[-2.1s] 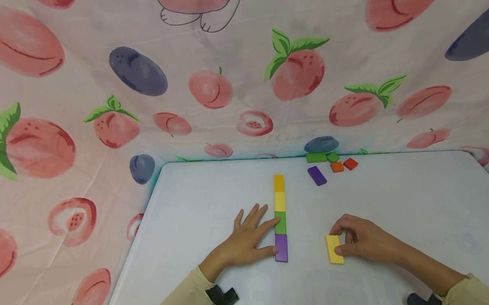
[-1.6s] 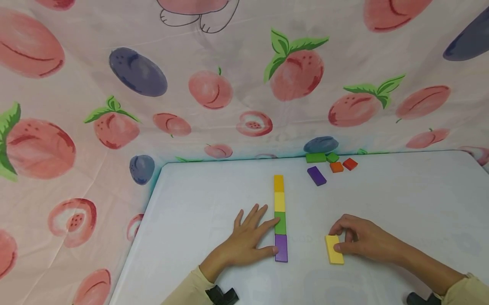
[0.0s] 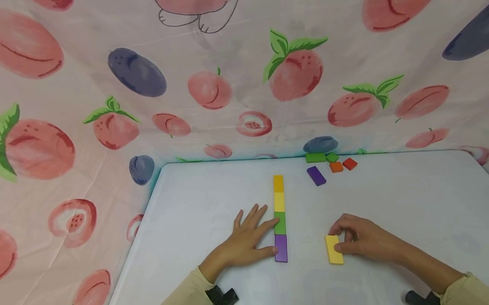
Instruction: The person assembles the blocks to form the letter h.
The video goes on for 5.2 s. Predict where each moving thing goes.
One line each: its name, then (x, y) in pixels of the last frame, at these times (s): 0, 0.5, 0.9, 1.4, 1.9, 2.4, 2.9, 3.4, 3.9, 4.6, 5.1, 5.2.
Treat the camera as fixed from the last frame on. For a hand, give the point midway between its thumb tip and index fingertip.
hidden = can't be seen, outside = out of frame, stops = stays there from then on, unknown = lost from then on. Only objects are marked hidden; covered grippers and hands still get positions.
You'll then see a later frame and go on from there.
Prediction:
purple rectangular block: (316, 175) (316, 175) (316, 175) (316, 175) (316, 175) (316, 175) (316, 178) (322, 182) (324, 189) (329, 215) (327, 218) (327, 221)
right hand: (333, 241) (332, 241) (332, 240) (332, 238) (326, 194) (319, 171) (317, 176) (321, 180) (324, 186) (327, 211) (326, 215) (326, 216)

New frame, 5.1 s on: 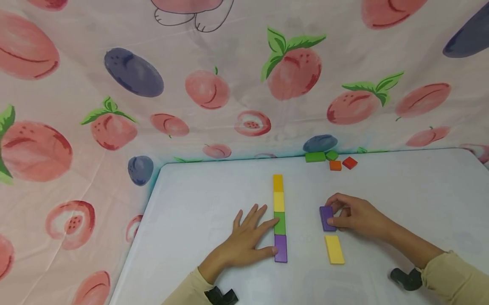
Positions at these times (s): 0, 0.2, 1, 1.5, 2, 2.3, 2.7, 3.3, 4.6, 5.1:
right hand: (326, 215) (326, 216) (329, 218) (330, 218) (330, 218) (330, 218) (329, 218) (329, 218) (325, 205) (322, 161)

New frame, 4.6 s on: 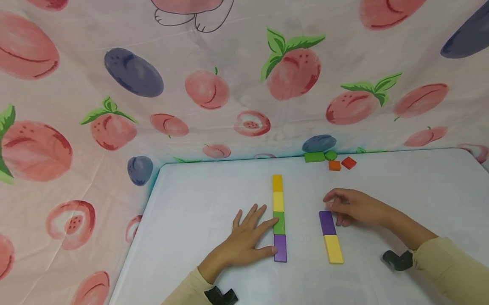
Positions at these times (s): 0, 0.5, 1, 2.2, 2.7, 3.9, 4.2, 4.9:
green rectangular block: (314, 157) (314, 157) (313, 161) (298, 194) (297, 196) stops
right hand: (325, 204) (321, 161) (317, 162) (299, 192) stops

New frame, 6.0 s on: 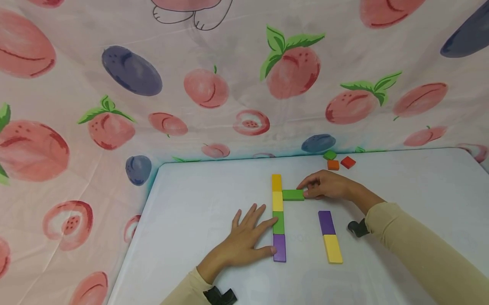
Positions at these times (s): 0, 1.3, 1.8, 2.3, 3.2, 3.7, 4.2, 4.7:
orange square block: (333, 165) hidden (332, 165) (333, 165) (334, 171) (328, 183) (321, 194) (315, 195)
right hand: (302, 193) (316, 177) (335, 166) (335, 164) (336, 174) (330, 184) (322, 194) (317, 195)

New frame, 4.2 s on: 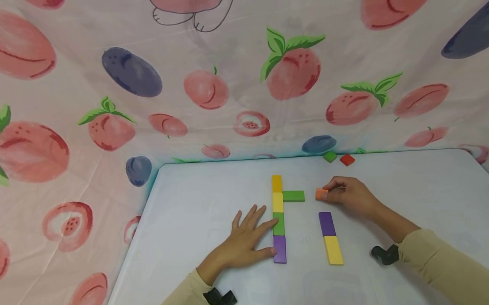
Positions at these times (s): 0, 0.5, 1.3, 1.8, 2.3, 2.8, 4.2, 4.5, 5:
orange square block: (322, 195) (315, 196) (313, 196) stops

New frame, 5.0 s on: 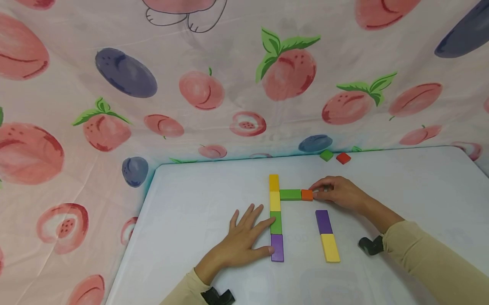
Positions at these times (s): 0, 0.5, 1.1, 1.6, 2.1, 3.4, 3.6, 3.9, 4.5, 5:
red square block: (343, 158) (343, 158) (343, 158) (343, 158) (343, 158) (341, 160) (336, 163) (328, 176) (320, 193) (319, 197)
right hand: (312, 193) (312, 193) (312, 193) (312, 194) (322, 176) (340, 158) (336, 162) (327, 175) (320, 191) (319, 194)

